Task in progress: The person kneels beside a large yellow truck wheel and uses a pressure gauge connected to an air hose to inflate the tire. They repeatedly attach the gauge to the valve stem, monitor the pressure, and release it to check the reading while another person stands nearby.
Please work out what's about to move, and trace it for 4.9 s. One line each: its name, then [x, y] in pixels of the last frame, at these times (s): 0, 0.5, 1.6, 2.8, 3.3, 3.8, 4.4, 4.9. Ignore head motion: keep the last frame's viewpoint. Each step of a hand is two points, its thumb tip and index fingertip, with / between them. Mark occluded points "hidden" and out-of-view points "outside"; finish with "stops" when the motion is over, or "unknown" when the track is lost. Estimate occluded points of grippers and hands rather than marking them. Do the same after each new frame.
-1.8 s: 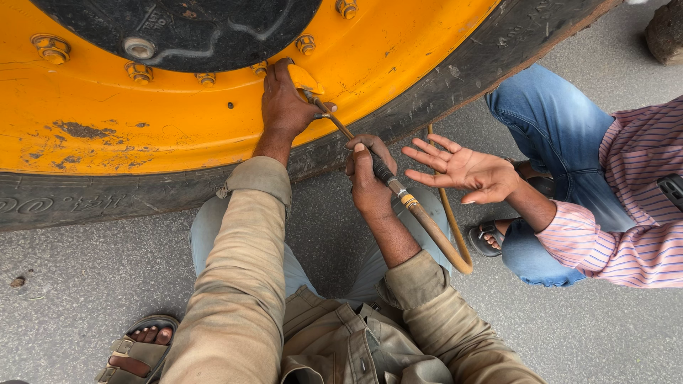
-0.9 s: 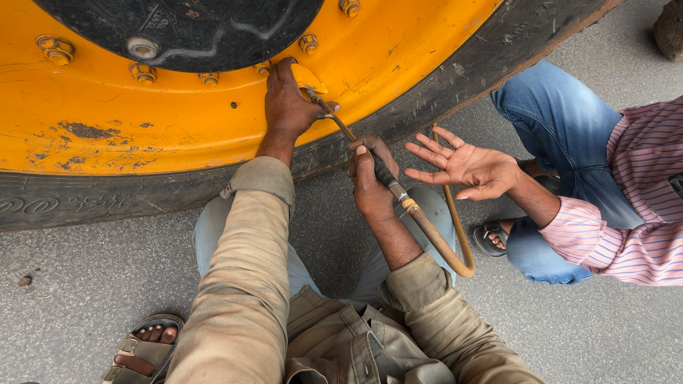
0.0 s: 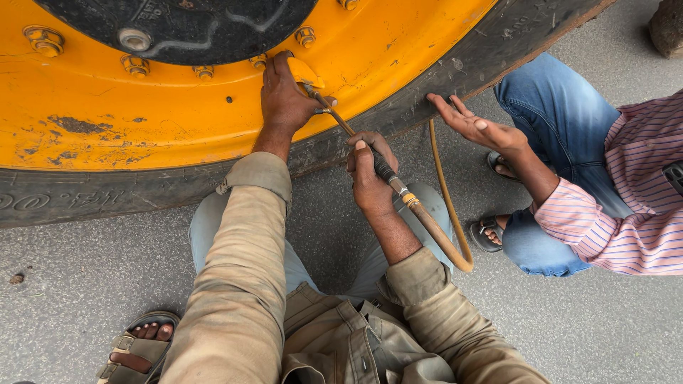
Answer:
tire inflator with black grip and tan air hose: [384, 171] [384, 170] [390, 168] [382, 168] [379, 174] [375, 176] [371, 180] [367, 183]
right hand: [362, 144]/[351, 144] [362, 143]/[351, 143] [367, 139]/[355, 140] [358, 141]/[348, 142] [358, 144]/[349, 145] [356, 148]/[348, 148] [351, 151]/[343, 150] [348, 153]/[340, 152]

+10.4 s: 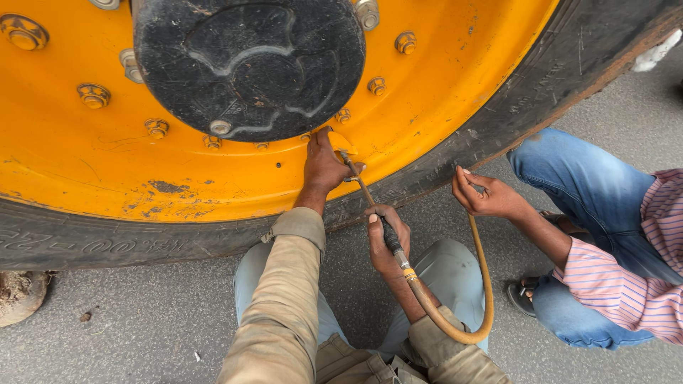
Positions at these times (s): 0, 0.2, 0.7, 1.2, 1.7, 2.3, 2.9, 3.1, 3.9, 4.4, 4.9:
right hand: [373, 216]/[369, 213] [372, 216]/[367, 212] [372, 216]/[367, 212] [369, 217]/[365, 212] [369, 216]/[368, 197] [370, 218]/[366, 202] stops

